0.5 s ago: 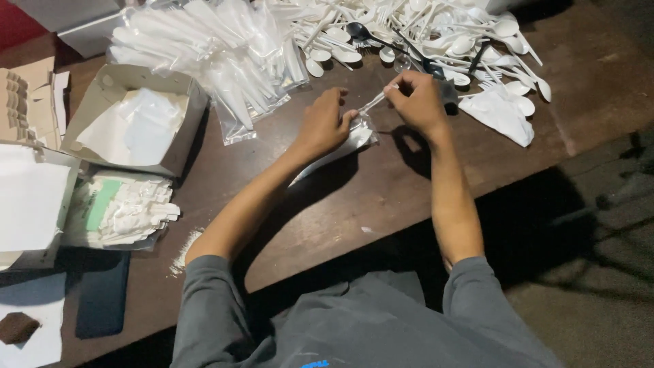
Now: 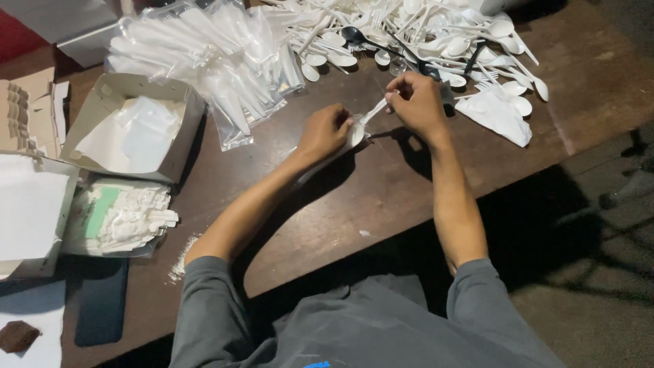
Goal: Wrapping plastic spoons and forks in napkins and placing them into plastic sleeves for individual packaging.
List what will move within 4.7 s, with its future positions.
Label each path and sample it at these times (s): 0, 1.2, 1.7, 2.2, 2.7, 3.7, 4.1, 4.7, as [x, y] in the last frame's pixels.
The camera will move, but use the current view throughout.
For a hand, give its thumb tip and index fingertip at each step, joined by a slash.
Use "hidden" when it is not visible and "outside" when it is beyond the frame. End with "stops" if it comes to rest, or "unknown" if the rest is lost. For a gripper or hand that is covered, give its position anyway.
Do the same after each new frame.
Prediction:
clear plastic sleeve with napkin: [333, 153] [336, 143] [338, 141] [353, 120] [356, 120] [296, 154] [262, 167] [255, 162]
white plastic spoon: [369, 117] [346, 137] [347, 133] hidden hidden hidden hidden hidden
left hand: [352, 121]/[348, 118] [350, 102]/[351, 85] [348, 99]/[348, 81] [353, 119]/[351, 91] [362, 125]/[355, 94] [288, 162]/[289, 138] [260, 168]/[260, 160] [236, 159]/[231, 150]
right hand: [391, 98]/[385, 92] [359, 96]/[355, 107] [362, 99]/[351, 105] [370, 85]/[369, 80] [371, 85]/[380, 61] [311, 143]/[310, 136] [269, 160]/[271, 153] [264, 145]/[273, 136]

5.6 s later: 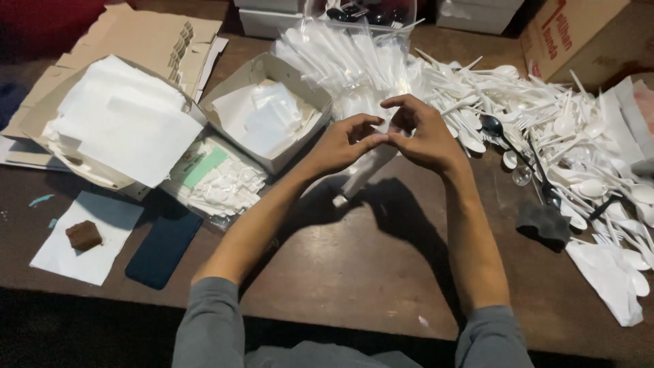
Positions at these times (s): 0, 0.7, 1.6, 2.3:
clear plastic sleeve with napkin: [368, 164] [389, 148] [383, 130] [396, 126]
left hand: [382, 137]/[380, 122] [400, 107]/[396, 97] [381, 71]/[380, 76] [367, 63]/[365, 67]
right hand: [385, 139]/[382, 106] [403, 107]/[419, 75] [386, 132]/[389, 132] [398, 135]/[403, 138]

